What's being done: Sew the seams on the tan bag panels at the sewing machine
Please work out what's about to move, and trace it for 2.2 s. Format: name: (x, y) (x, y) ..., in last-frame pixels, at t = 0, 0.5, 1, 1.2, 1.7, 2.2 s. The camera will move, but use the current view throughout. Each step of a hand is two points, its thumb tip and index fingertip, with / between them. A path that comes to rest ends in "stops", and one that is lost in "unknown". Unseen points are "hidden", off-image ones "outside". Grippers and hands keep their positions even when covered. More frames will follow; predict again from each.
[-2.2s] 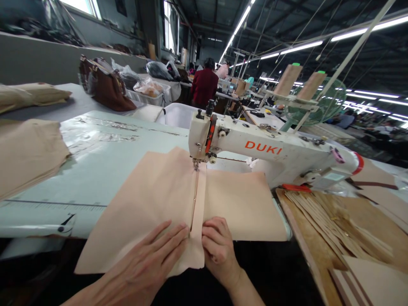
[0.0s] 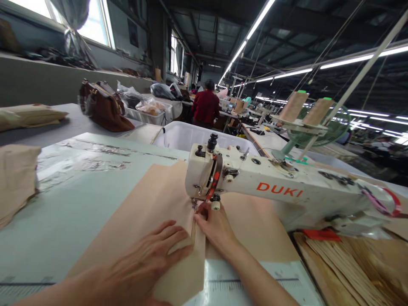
tan bag panel with zipper: (182, 223) (181, 222) (182, 210) (183, 205) (184, 200) (184, 197)
left hand: outside/(198, 249) outside/(195, 252) (180, 273)/(198, 230) (186, 258)/(200, 220) (186, 255)/(202, 218) (188, 250)/(201, 214)
right hand: (201, 214)/(198, 213) (203, 205)/(199, 203) (208, 218)/(195, 213) (208, 219)/(196, 214) (207, 218)/(195, 212) (207, 217)/(198, 216)

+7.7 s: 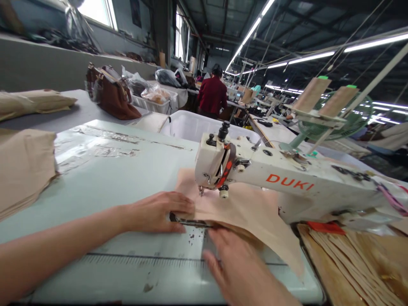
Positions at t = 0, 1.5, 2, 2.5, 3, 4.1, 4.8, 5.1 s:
tan bag panel with zipper: (233, 212) (226, 198) (224, 198) (225, 190) (225, 191) (240, 281) (235, 259) (232, 268)
left hand: (184, 229)/(197, 211) (193, 227)/(205, 200) (193, 226)/(205, 203) (193, 224)/(206, 200) (194, 225)/(206, 199) outside outside outside/(205, 304)

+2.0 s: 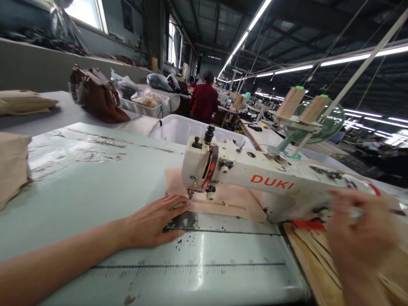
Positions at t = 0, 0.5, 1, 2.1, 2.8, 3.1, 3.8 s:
tan bag panel with zipper: (214, 201) (214, 193) (214, 194) (227, 285) (221, 262) (218, 272) (224, 264)
left hand: (181, 232)/(194, 207) (182, 229)/(196, 203) (182, 230)/(195, 203) outside outside outside outside

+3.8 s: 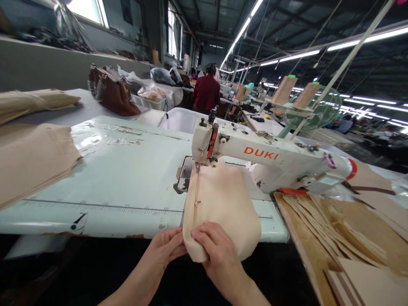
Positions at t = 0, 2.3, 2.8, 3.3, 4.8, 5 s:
tan bag panel with zipper: (223, 207) (221, 195) (222, 194) (220, 190) (221, 197) (221, 192)
left hand: (192, 229)/(199, 232) (193, 204)/(201, 180) (190, 198)/(201, 178) (185, 202)/(199, 189) (185, 211)/(199, 197) (183, 214)/(198, 199)

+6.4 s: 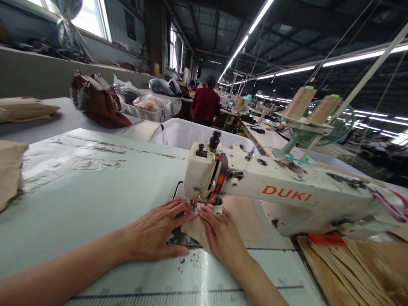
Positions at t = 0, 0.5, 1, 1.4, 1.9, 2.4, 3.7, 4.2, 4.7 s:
tan bag panel with zipper: (223, 219) (220, 227) (211, 265) (224, 264) (222, 252) (223, 253) (148, 296) (133, 305) outside
left hand: (188, 253)/(203, 214) (186, 246)/(200, 217) (182, 240)/(193, 219) (176, 236)/(196, 219) (180, 232)/(197, 214) (181, 231)/(195, 216) unknown
right hand: (207, 222)/(196, 210) (208, 201)/(207, 200) (198, 234)/(196, 212) (193, 233)/(196, 212) (194, 229)/(195, 208) (193, 227)/(195, 207) outside/(162, 287) (232, 295)/(241, 274) (227, 303)/(227, 305)

